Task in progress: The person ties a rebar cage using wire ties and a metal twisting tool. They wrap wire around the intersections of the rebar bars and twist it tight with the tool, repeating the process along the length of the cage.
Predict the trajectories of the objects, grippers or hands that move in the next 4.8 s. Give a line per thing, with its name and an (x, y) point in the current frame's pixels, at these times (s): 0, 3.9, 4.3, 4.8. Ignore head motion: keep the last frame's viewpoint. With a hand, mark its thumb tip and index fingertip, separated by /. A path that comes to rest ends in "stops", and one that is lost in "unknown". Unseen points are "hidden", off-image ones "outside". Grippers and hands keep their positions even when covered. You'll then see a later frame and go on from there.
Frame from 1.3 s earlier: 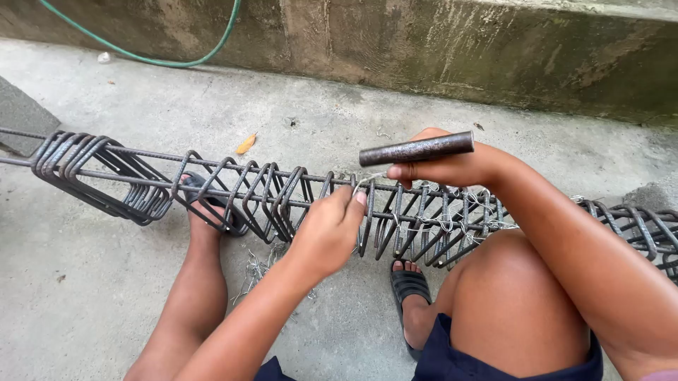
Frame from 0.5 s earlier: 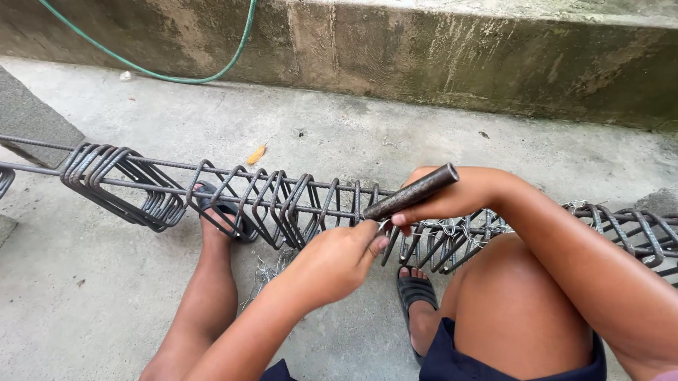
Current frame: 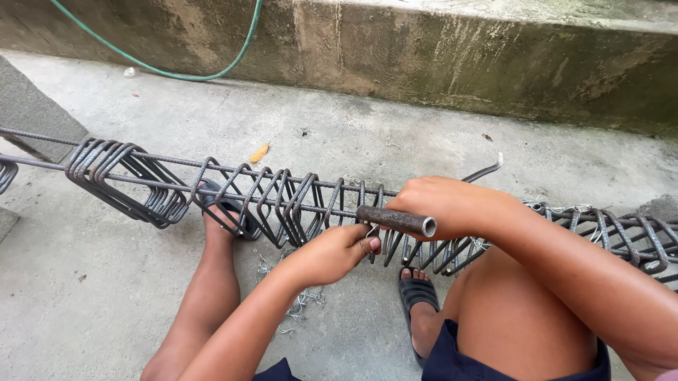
T-shaped metal pipe twisting tool: (396, 220) (404, 205) (401, 210) (420, 195)
bent silver tie wire: (372, 232) hidden (412, 250) (382, 254)
right hand: (405, 221)/(413, 231) (418, 230)/(369, 180) (412, 249)/(366, 198) (404, 211)/(391, 191)

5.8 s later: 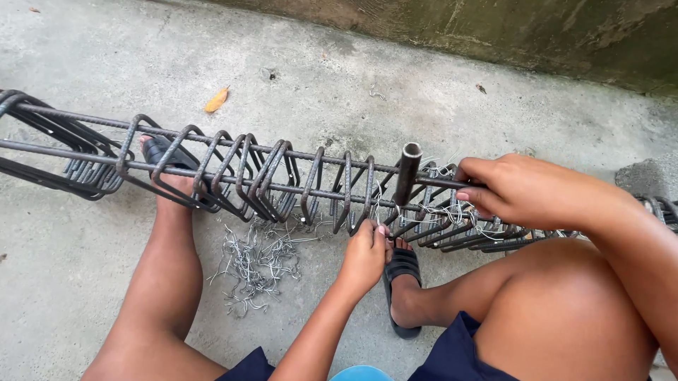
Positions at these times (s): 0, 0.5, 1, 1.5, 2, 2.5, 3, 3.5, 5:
T-shaped metal pipe twisting tool: (408, 177) (406, 179) (401, 185) (411, 155) (408, 175) (421, 174) (403, 194) (403, 200) (406, 185)
left hand: (380, 231)/(386, 236) (382, 229)/(392, 239) (381, 235)/(394, 244) (388, 247)/(389, 251) (384, 250)/(387, 255) (383, 249)/(387, 256) (382, 248)/(386, 255) (381, 247)/(385, 254) (383, 224)/(394, 231)
right hand: (466, 195)/(472, 193) (443, 193)/(463, 195) (437, 193)/(451, 201) (436, 177)/(455, 194) (439, 186)/(459, 198) (448, 187)/(456, 190) (435, 203)/(452, 199) (434, 205)/(454, 199) (438, 193)/(455, 194)

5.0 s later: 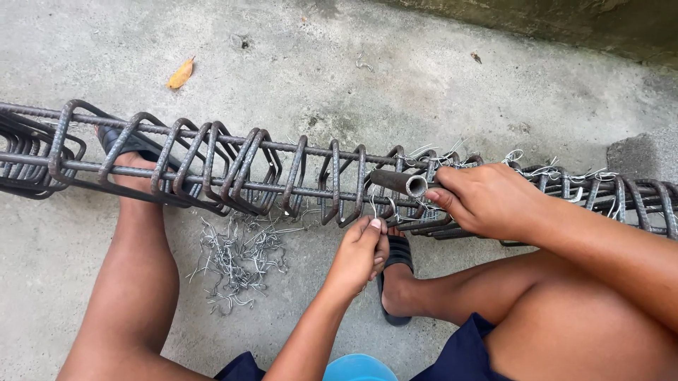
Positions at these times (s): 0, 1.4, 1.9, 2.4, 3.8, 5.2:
T-shaped metal pipe twisting tool: (398, 182) (425, 129) (399, 170) (393, 185) (398, 184) (397, 177)
bent silver tie wire: (374, 213) (375, 209) (375, 215) (375, 235) (366, 216) (371, 224)
left hand: (372, 223)/(385, 230) (371, 225)/(390, 224) (373, 226)/(383, 225) (365, 214)/(385, 218) (356, 220)/(360, 243) (360, 241)/(372, 264)
right hand: (435, 192)/(453, 192) (451, 157)/(468, 173) (438, 181)/(456, 190) (430, 195)/(449, 201) (433, 193)/(448, 195) (433, 190)/(457, 187)

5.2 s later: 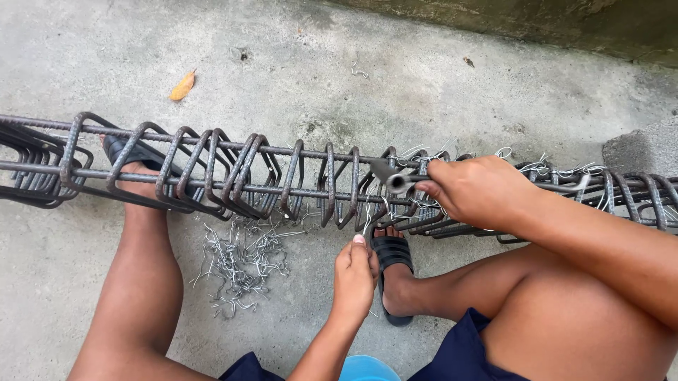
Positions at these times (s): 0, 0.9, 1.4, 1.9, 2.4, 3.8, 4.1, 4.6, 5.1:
T-shaped metal pipe twisting tool: (390, 177) (390, 166) (381, 198) (379, 205) (388, 201) (373, 203) (402, 140) (394, 173) (390, 186)
bent silver tie wire: (367, 224) (361, 208) (365, 216) (366, 222) (366, 221) (363, 226) (369, 220) (370, 229) (365, 227)
left hand: (357, 241)/(369, 263) (354, 217)/(362, 239) (357, 217)/(366, 236) (357, 218)/(367, 237) (356, 221)/(366, 239) (354, 228)/(358, 247) (358, 238)/(376, 257) (377, 249)/(387, 265) (371, 247)/(376, 262)
right hand: (424, 188)/(447, 185) (425, 182)/(444, 185) (418, 203)/(436, 206) (418, 209)/(433, 204) (419, 209)/(427, 203) (412, 204)/(427, 202) (431, 163)/(450, 169) (431, 187)/(453, 188) (427, 195)/(450, 194)

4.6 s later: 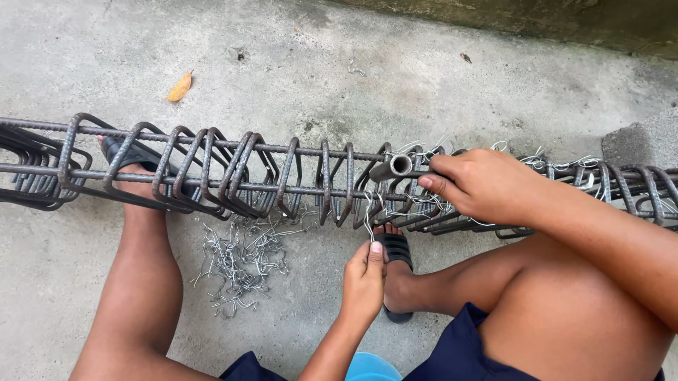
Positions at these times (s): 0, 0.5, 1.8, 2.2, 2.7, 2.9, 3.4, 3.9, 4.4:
T-shaped metal pipe twisting tool: (391, 169) (387, 182) (373, 222) (377, 226) (408, 126) (399, 137) (373, 189) (378, 192) (378, 184)
left hand: (376, 246)/(386, 262) (369, 243)/(375, 258) (370, 244)/(374, 258) (370, 245)/(372, 256) (368, 238)/(384, 240) (372, 234)/(383, 228) (377, 235)/(383, 231) (368, 233)/(390, 246) (369, 248)/(375, 242)
right hand: (427, 182)/(450, 183) (424, 190)/(446, 189) (410, 219)/(432, 207) (409, 223)/(432, 209) (430, 166)/(450, 169) (434, 165)/(451, 170) (417, 195)/(418, 189) (417, 196)/(420, 193) (417, 194)/(427, 192)

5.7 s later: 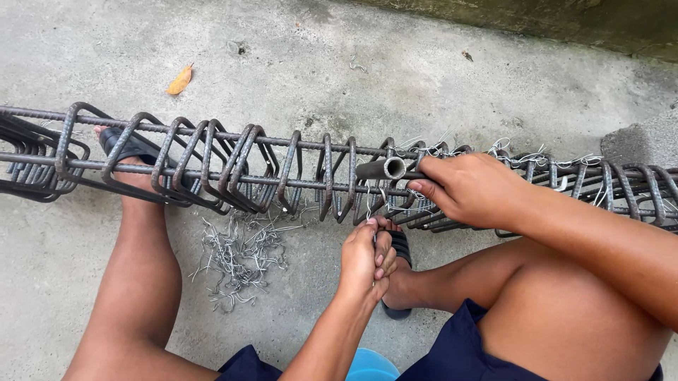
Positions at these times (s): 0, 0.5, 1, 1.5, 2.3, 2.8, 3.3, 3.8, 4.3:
T-shaped metal pipe twisting tool: (382, 169) (373, 194) (388, 165) (391, 184) (378, 203) (351, 70) (281, 197) (275, 209) (303, 133)
bent silver tie wire: (369, 212) (368, 216) (369, 219) (370, 223) (374, 233) (367, 222) (364, 267) (376, 260) (367, 244)
left hand: (372, 223)/(381, 221) (371, 222)/(379, 222) (372, 234)/(379, 231) (369, 237)/(380, 238) (373, 239)/(383, 242) (351, 229)/(382, 253) (352, 254)/(369, 293) (370, 266)/(398, 301) (338, 254)/(370, 271)
right hand: (418, 185)/(431, 184) (416, 196)/(426, 192) (422, 179)/(438, 177) (421, 195)/(436, 190) (418, 200)/(438, 193) (381, 141)/(395, 150) (334, 212)/(365, 212) (325, 213)/(357, 218) (353, 148)/(369, 164)

